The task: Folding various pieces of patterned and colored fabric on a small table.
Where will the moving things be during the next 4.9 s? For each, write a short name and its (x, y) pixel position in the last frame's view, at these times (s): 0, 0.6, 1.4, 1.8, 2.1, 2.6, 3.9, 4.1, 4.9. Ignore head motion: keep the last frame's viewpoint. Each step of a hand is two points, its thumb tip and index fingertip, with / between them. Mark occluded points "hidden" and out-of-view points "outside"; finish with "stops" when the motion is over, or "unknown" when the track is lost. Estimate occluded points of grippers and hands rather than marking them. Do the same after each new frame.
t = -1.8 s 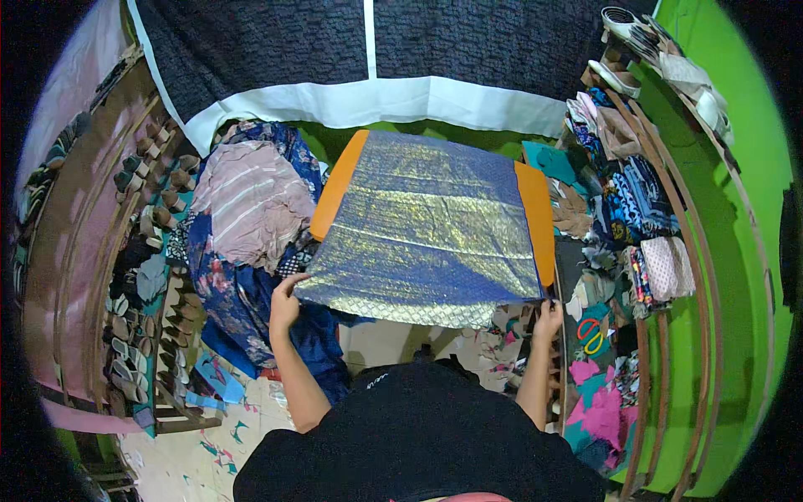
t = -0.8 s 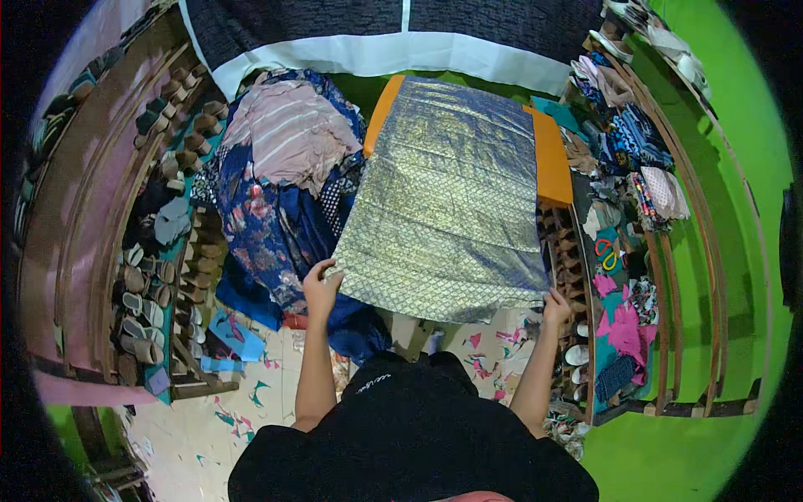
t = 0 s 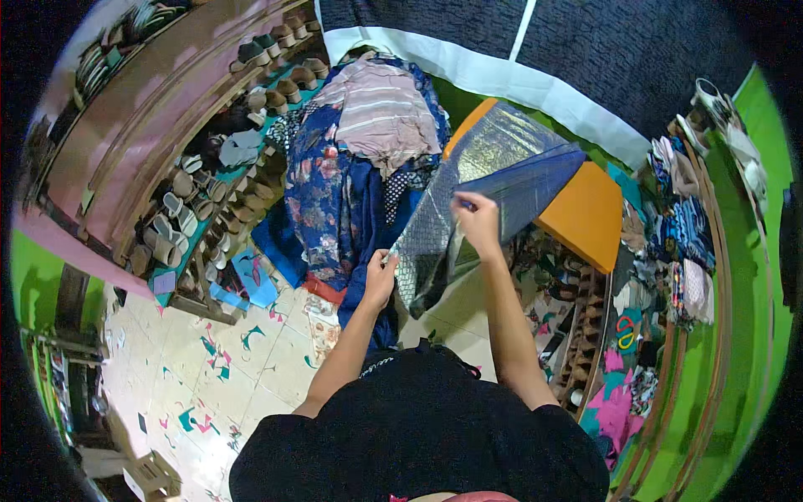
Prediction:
blue and gold patterned fabric: (483, 182) (484, 174) (512, 169) (517, 148) (503, 130) (528, 105) (560, 134) (573, 116) (533, 152)
left hand: (397, 256)/(396, 255) (390, 244)/(397, 239) (447, 251)/(423, 224) (427, 210)/(420, 203) (435, 110)/(426, 108) (494, 30)/(494, 31) (538, 103)/(538, 104) (555, 72)/(557, 73) (461, 171)/(470, 169)
right hand: (456, 203)/(458, 195) (407, 253)/(405, 242) (443, 210)/(438, 203) (480, 155)/(481, 149) (486, 91)/(488, 91) (559, 66)/(558, 66) (592, 145)/(591, 144) (606, 121)/(607, 118) (555, 225)/(554, 217)

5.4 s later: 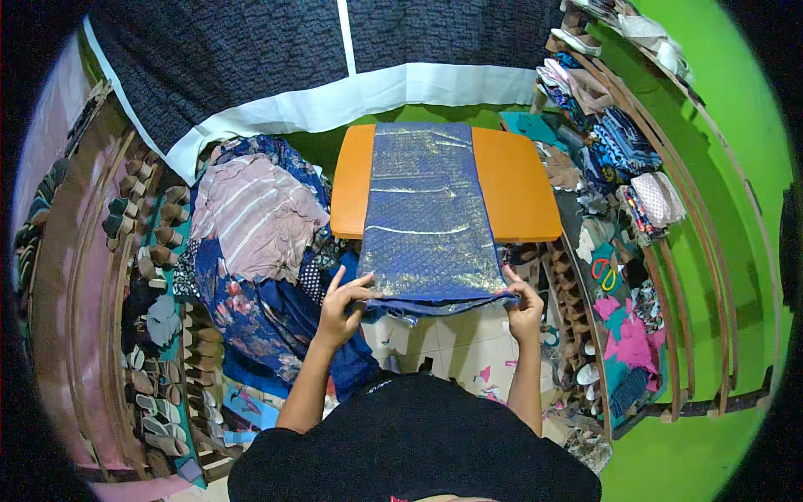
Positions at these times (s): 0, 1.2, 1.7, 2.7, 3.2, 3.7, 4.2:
blue and gold patterned fabric: (429, 220) (481, 271) (460, 176) (429, 181) (434, 182) (431, 206) (430, 199)
left hand: (361, 301)/(369, 296) (385, 316)/(382, 317) (399, 129)/(398, 122) (394, 195)/(386, 197) (395, 244)/(386, 248) (391, 279)/(390, 279) (385, 236)/(389, 238)
right hand: (501, 294)/(506, 293) (566, 308)/(566, 299) (498, 195)/(504, 186) (472, 195)/(483, 189) (478, 237)/(498, 234) (479, 285)/(488, 286) (476, 254)/(474, 258)

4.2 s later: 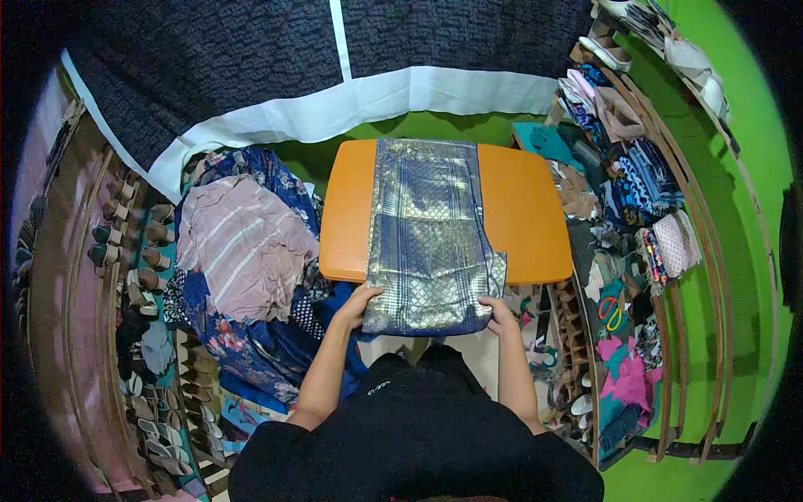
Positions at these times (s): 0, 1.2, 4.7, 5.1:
blue and gold patterned fabric: (429, 238) (416, 154) (429, 201) (424, 213)
left hand: (378, 289)/(383, 287) (367, 138)/(381, 153) (388, 258)/(383, 261) (381, 239)/(374, 248)
right hand: (478, 297)/(475, 299) (464, 153)/(452, 160) (515, 226)/(488, 227) (491, 220)/(481, 225)

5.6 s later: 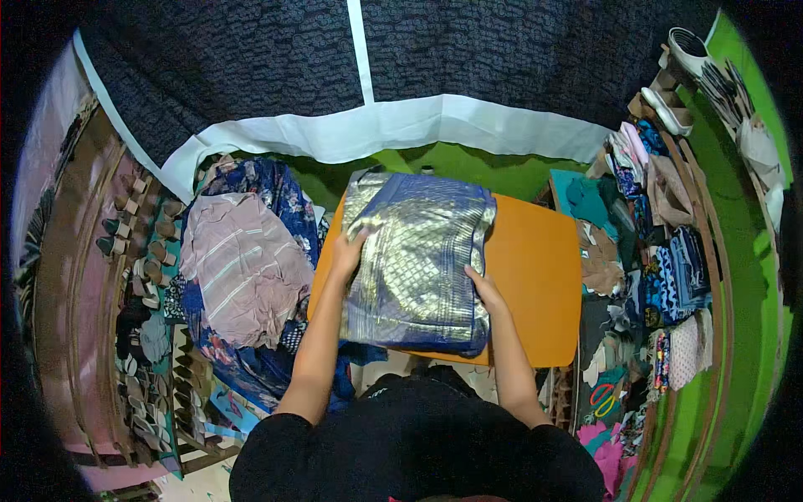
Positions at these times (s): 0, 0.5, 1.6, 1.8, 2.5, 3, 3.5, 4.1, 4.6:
blue and gold patterned fabric: (417, 261) (383, 272) (400, 275) (410, 270) (418, 263) (405, 241) (395, 268) (398, 256) (388, 265)
left hand: (366, 230)/(364, 225) (336, 335)/(329, 334) (333, 323)/(328, 317) (355, 281)/(351, 274) (414, 199)/(404, 197) (373, 267)/(377, 230) (364, 254)/(362, 253) (357, 262)/(347, 244) (345, 225)/(337, 218)
right hand: (466, 271)/(471, 267) (443, 348)/(467, 322) (483, 348)/(492, 345) (482, 302)/(495, 297) (464, 242)/(487, 232) (455, 243)/(445, 222) (427, 261)/(449, 261) (438, 285)/(445, 274) (419, 240)/(427, 233)

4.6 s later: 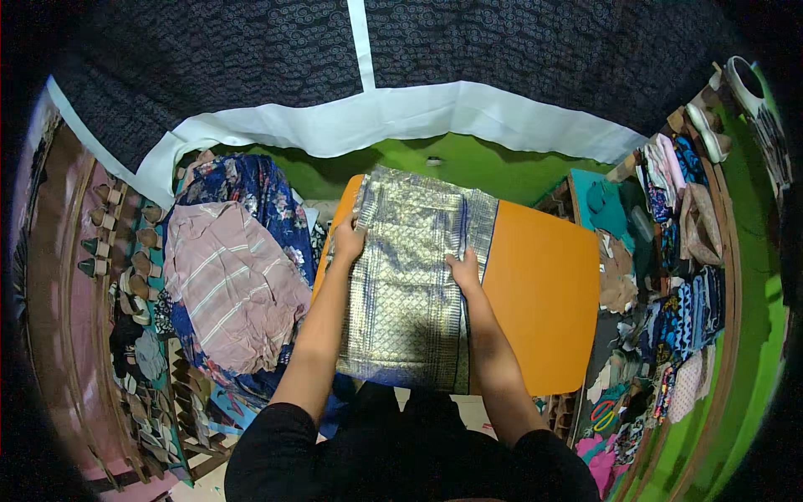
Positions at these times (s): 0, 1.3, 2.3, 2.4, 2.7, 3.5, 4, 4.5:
blue and gold patterned fabric: (412, 279) (408, 275) (417, 304) (413, 304) (427, 324) (397, 430) (385, 476) (443, 311)
left hand: (365, 228)/(356, 218) (337, 363)/(303, 345) (364, 391)/(356, 381) (360, 393)/(351, 383) (366, 412)/(362, 402) (335, 479)/(340, 468) (253, 467)/(301, 436) (392, 222)/(382, 207)
right hand: (449, 253)/(459, 244) (445, 301)/(465, 277) (495, 371)/(519, 365) (494, 379)/(518, 375) (471, 397)/(485, 388) (453, 492)/(485, 471) outside/(504, 485) (550, 284)/(545, 271)

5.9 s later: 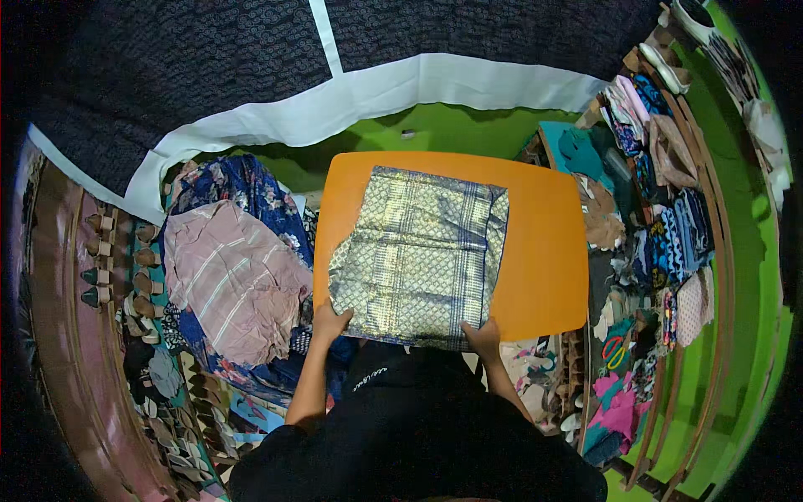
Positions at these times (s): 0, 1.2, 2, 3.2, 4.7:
blue and gold patterned fabric: (419, 259) (426, 226) (468, 240) (448, 248) (430, 273)
left hand: (351, 313)/(332, 303) (389, 239)/(385, 237) (448, 262)/(447, 256) (439, 280)/(440, 286) (388, 278)/(395, 274)
right hand: (466, 324)/(486, 316) (424, 247)/(435, 218) (492, 246)/(493, 232) (457, 231)/(460, 208) (461, 293)/(455, 286)

